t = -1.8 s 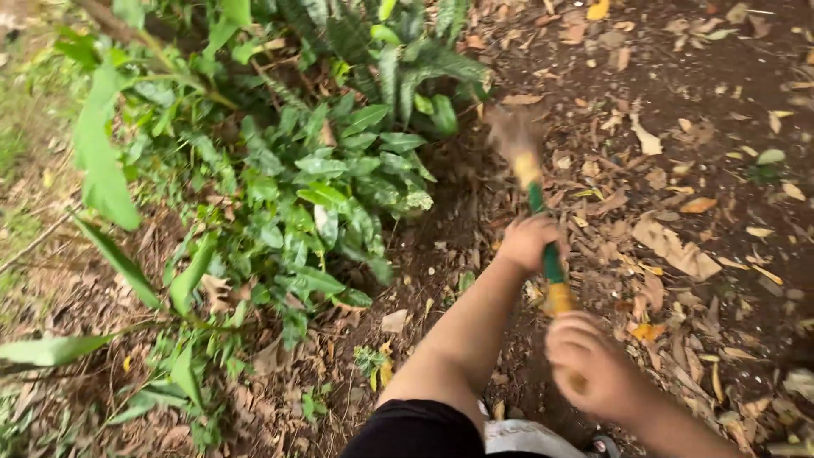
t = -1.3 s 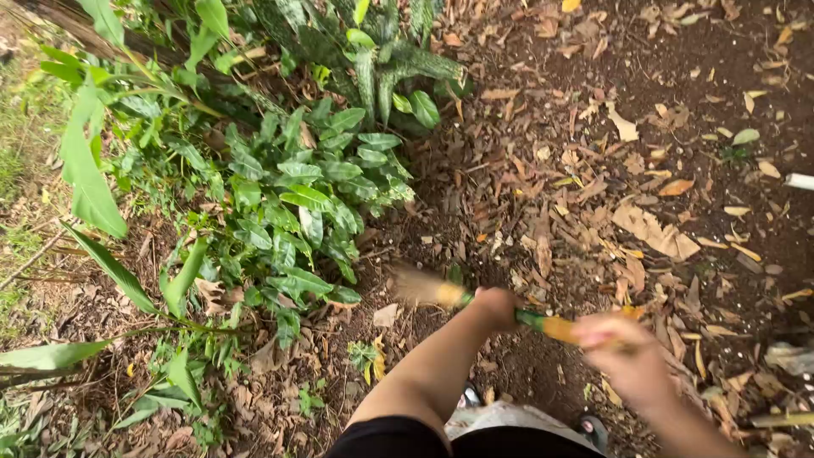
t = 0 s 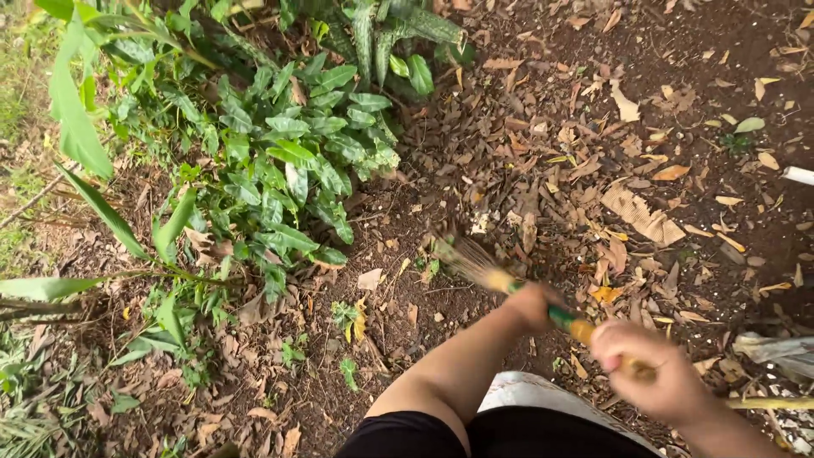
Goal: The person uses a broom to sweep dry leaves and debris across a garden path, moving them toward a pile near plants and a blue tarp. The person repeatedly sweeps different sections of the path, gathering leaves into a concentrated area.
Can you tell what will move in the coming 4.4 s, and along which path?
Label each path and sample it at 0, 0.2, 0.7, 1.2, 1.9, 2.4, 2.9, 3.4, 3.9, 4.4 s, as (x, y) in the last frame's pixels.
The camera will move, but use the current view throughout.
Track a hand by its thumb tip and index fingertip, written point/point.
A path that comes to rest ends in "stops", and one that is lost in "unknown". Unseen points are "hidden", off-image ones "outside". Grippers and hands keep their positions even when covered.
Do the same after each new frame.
stick broom with green and yellow handle: (549, 309) (566, 286) (571, 342) (592, 363) (736, 389) (677, 322) outside outside outside (673, 267)
dry brown leaves: (547, 184) (547, 184) (574, 195) (574, 195) (574, 195) (631, 183) (737, 217) (785, 225) outside (668, 109)
left hand: (554, 317)/(563, 312) (578, 291)/(578, 292) (574, 346)/(581, 343) (593, 363)/(590, 355) (709, 393)/(712, 390) (657, 318)/(665, 319) outside (772, 428)/(762, 425) outside (645, 280)/(640, 274)
right hand: (609, 363)/(618, 377) (620, 381)/(613, 387) (667, 421)/(667, 431) (699, 435)/(714, 451) outside (750, 457)/outside outside outside outside (731, 366)/(742, 371)

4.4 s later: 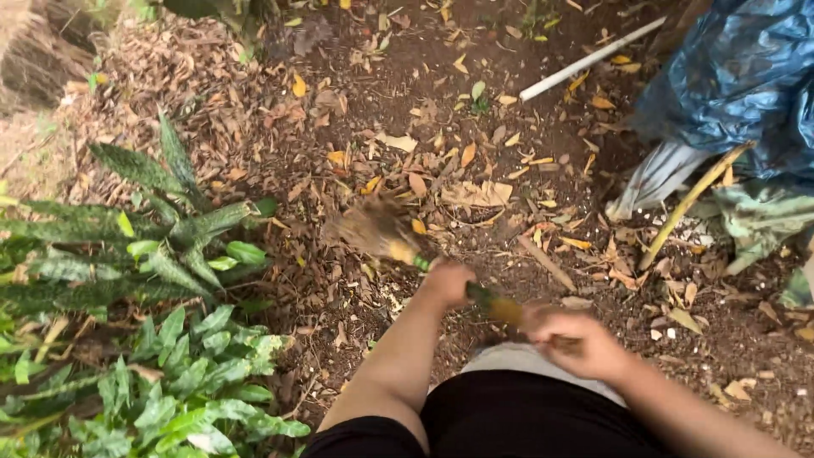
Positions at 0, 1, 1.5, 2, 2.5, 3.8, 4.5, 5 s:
stick broom with green and yellow handle: (468, 289) (677, 346) outside outside outside outside outside outside
dry brown leaves: (356, 216) (558, 209) (352, 171) stops
left hand: (476, 297)/(469, 296) (641, 352)/(637, 347) outside outside outside outside outside outside
right hand: (541, 342)/(542, 346) outside outside outside outside outside outside outside

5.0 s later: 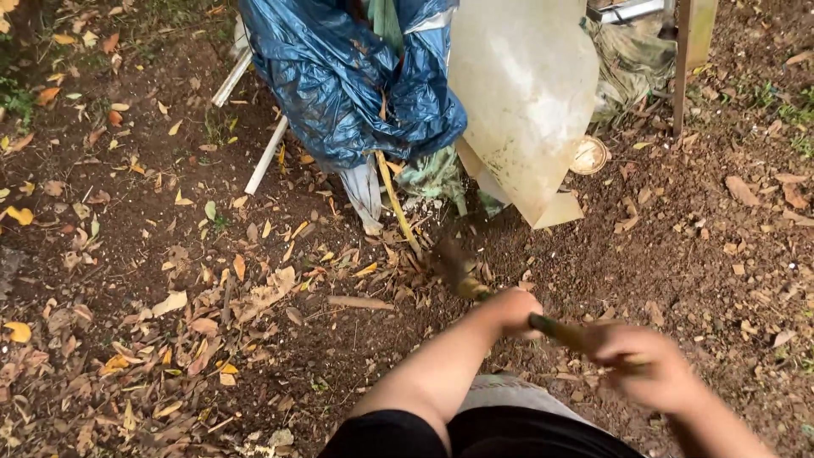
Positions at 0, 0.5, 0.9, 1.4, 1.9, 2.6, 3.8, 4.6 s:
stick broom with green and yellow handle: (534, 321) (545, 323) (475, 357) outside outside outside (401, 384) (386, 360)
dry brown leaves: (145, 358) (145, 358) (145, 358) (145, 358) (145, 358) outside outside outside
left hand: (540, 327)/(529, 337) (554, 327)/(547, 336) (489, 361)/(481, 366) (469, 454)/(466, 453) (380, 425)/(370, 436) (318, 441)/(309, 448) outside/(349, 431) outside/(218, 456)
right hand: (609, 368)/(602, 370) (573, 376)/(579, 387) (598, 408)/(606, 408) outside outside outside (403, 438)/(412, 396) (400, 398)/(403, 385)

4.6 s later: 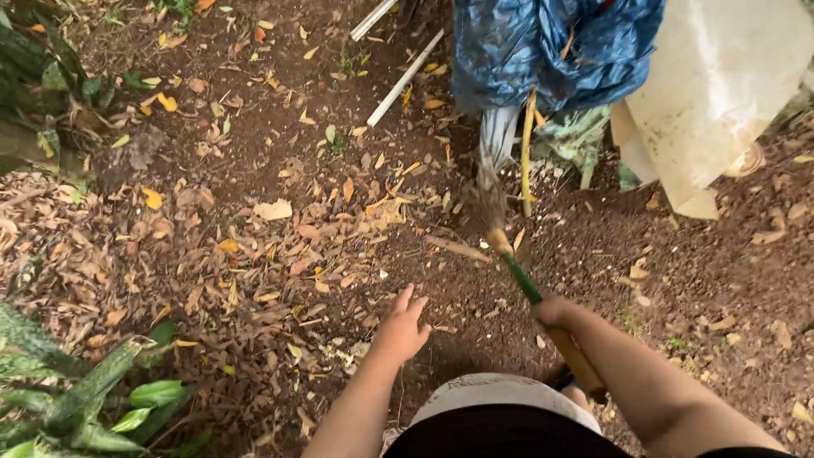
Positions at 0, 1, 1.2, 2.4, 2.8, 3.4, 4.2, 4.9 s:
stick broom with green and yellow handle: (529, 290) (558, 309) (526, 325) (491, 303) (539, 272) (472, 316) (512, 287) (419, 240)
dry brown leaves: (248, 267) (248, 267) (248, 267) (248, 267) (248, 267) (289, 284) (311, 284) (255, 252)
left hand: (426, 331)/(424, 302) (422, 314)/(417, 288) (424, 323)/(421, 297) (447, 335)/(442, 305) (549, 288)/(546, 277) (471, 319)/(471, 324) (507, 298)/(508, 300) (421, 251)/(421, 254)
right hand: (542, 326)/(539, 319) (555, 350)/(557, 340) (540, 356)/(544, 353) (505, 333)/(500, 330) (608, 287)/(556, 236) (579, 351)/(583, 351) (629, 327)/(633, 327) (501, 249)/(507, 241)

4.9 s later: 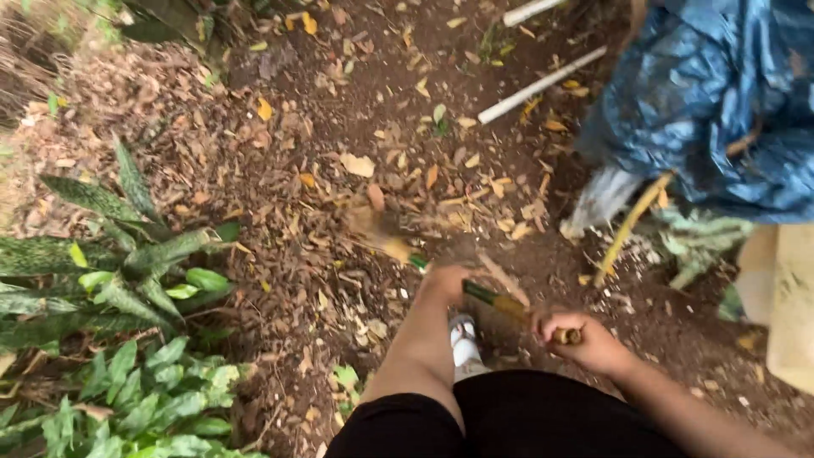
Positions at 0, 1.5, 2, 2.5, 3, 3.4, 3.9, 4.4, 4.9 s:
stick broom with green and yellow handle: (466, 286) (504, 207) (515, 194) (539, 200) (571, 185) (561, 188) (530, 172) (505, 238) (545, 226)
dry brown leaves: (318, 223) (330, 170) (330, 170) (330, 170) (330, 170) (330, 170) (330, 170) (321, 174) (311, 171)
left hand: (464, 290)/(462, 293) (509, 212)/(506, 209) (504, 219)/(504, 209) (518, 217)/(514, 218) (557, 205)/(550, 210) (551, 215)/(551, 207) (528, 207)/(527, 207) (506, 244)/(508, 234) (473, 218)/(472, 201)
right hand: (539, 347)/(549, 345) (537, 241)/(547, 238) (566, 210)/(578, 204) (600, 225)/(608, 214) (615, 201)/(636, 200) (557, 207)/(562, 207) (601, 150)/(566, 187) (540, 264)/(531, 233) (549, 253)/(548, 251)

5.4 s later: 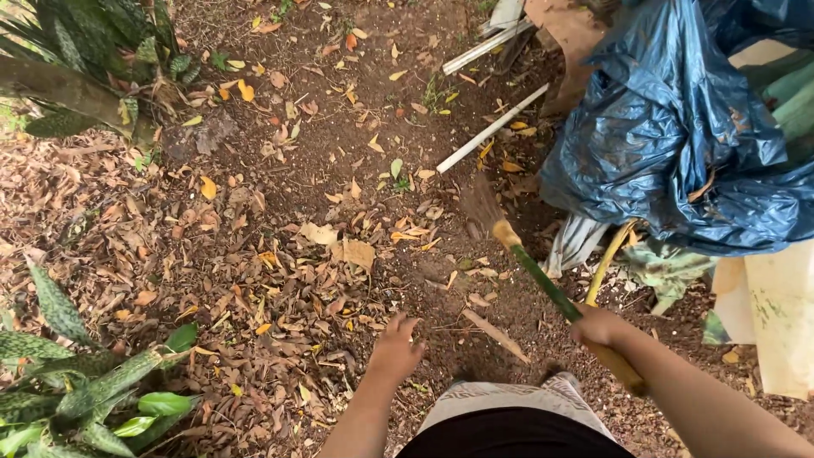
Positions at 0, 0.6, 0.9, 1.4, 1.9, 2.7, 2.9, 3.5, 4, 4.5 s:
stick broom with green and yellow handle: (547, 284) (504, 249) (526, 263) (538, 253) (471, 301) (427, 324) (492, 293) (424, 354) (424, 375) (433, 345)
dry brown leaves: (280, 293) (280, 293) (280, 293) (280, 293) (269, 291) (248, 304) (240, 310) (222, 332) (230, 331) (134, 383)
left hand: (424, 346)/(414, 320) (390, 347)/(382, 323) (361, 341)/(350, 317) (393, 322)/(385, 303) (383, 330)/(375, 309) (382, 346)/(378, 316) (389, 352)/(383, 325) (430, 359)/(429, 359) (446, 380)/(441, 379) (458, 334)/(447, 343)
right hand: (574, 337)/(564, 307) (516, 299)/(522, 267) (533, 306)/(533, 301) (544, 322)/(551, 295) (518, 356)/(507, 337) (486, 376)/(462, 333) (522, 356)/(515, 313) (466, 375)/(447, 347) (464, 424)/(462, 419) outside

